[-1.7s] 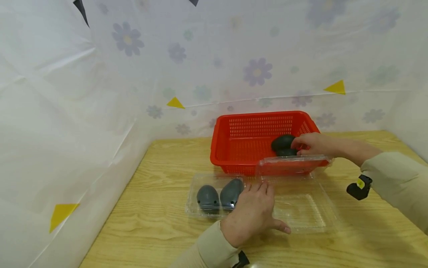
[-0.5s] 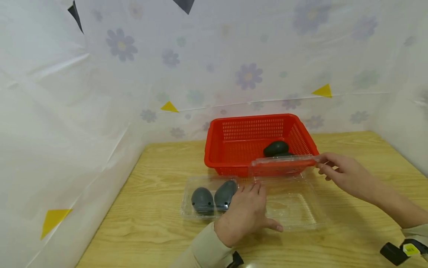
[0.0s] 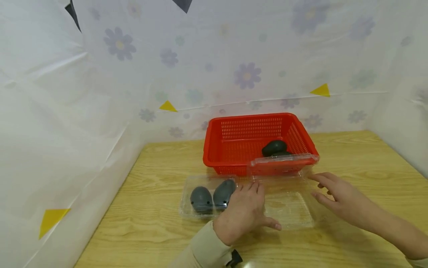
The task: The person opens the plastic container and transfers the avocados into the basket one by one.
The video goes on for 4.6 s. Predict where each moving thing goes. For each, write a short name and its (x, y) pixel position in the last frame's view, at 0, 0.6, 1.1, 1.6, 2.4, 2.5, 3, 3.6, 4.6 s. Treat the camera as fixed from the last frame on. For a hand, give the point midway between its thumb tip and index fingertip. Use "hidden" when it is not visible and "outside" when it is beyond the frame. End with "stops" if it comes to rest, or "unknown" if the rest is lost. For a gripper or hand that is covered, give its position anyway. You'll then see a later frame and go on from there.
empty clear plastic clamshell container: (285, 193) (285, 193) (286, 192) (293, 191) (307, 192) (311, 192) (323, 191) (337, 192) (351, 182)
left hand: (274, 205) (274, 205) (275, 206) (284, 211) (283, 209) (278, 208) (253, 202) (227, 199) (207, 197)
right hand: (310, 186) (294, 204) (290, 209) (287, 213) (297, 213) (299, 214) (307, 211) (320, 211) (342, 201)

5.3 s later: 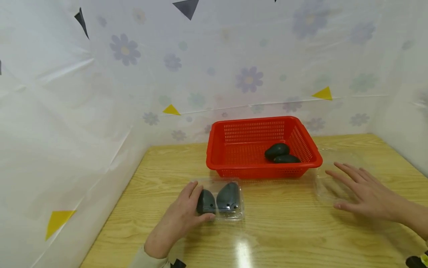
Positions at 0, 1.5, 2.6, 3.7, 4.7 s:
clear plastic clamshell container: (216, 200) (234, 203) (246, 205) (266, 205) (270, 205)
dark green avocado: (228, 197) (246, 201) (257, 204) (278, 204) (284, 203)
dark green avocado: (206, 203) (224, 204) (236, 205) (256, 205) (254, 202)
left hand: (210, 201) (229, 204) (242, 205) (263, 205) (279, 219)
right hand: (332, 188) (294, 208) (259, 215) (280, 213) (292, 214)

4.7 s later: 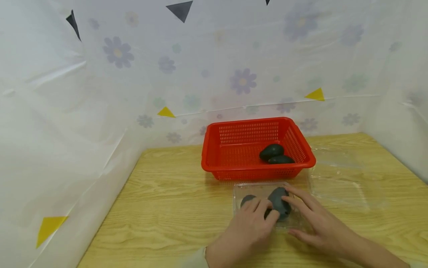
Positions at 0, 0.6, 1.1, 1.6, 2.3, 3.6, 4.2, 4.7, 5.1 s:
clear plastic clamshell container: (265, 205) (266, 206) (266, 205) (266, 204) (266, 202) (268, 197) (268, 198) (266, 197) (260, 197)
dark green avocado: (249, 203) (251, 207) (253, 208) (253, 208) (254, 207) (260, 212) (258, 211) (256, 213) (252, 215)
left hand: (274, 220) (289, 223) (303, 227) (306, 218) (310, 216) (262, 203) (255, 208) (256, 210) (253, 212)
right hand: (286, 215) (299, 213) (300, 211) (303, 209) (302, 208) (306, 209) (304, 207) (304, 210) (302, 214)

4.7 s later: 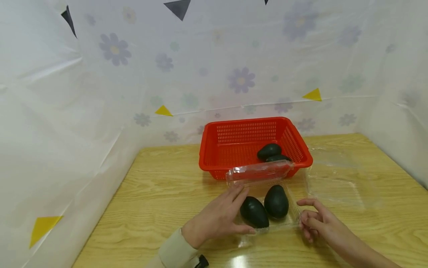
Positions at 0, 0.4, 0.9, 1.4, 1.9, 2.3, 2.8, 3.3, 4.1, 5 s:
clear plastic clamshell container: (263, 197) (258, 196) (254, 196) stops
dark green avocado: (276, 202) (273, 204) (268, 204) (266, 204) (266, 204) (264, 205) (262, 206) (264, 207) (268, 204) (271, 191)
dark green avocado: (254, 212) (250, 215) (246, 214) stops
left hand: (254, 209) (251, 211) (247, 212) stops
right hand: (301, 209) (299, 213) (293, 213) (285, 206) (272, 208) (267, 206) (261, 208) (261, 210) (265, 207) (268, 194)

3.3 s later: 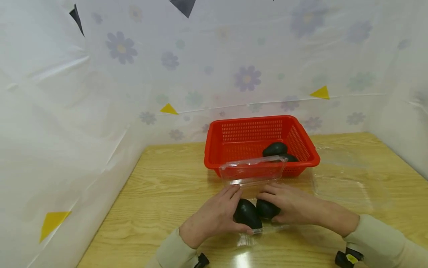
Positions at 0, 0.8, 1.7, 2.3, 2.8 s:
dark green avocado: (269, 207) (273, 203) (277, 191) (279, 166) hidden
right hand: (266, 210) (271, 207) (273, 194) (276, 170) unknown

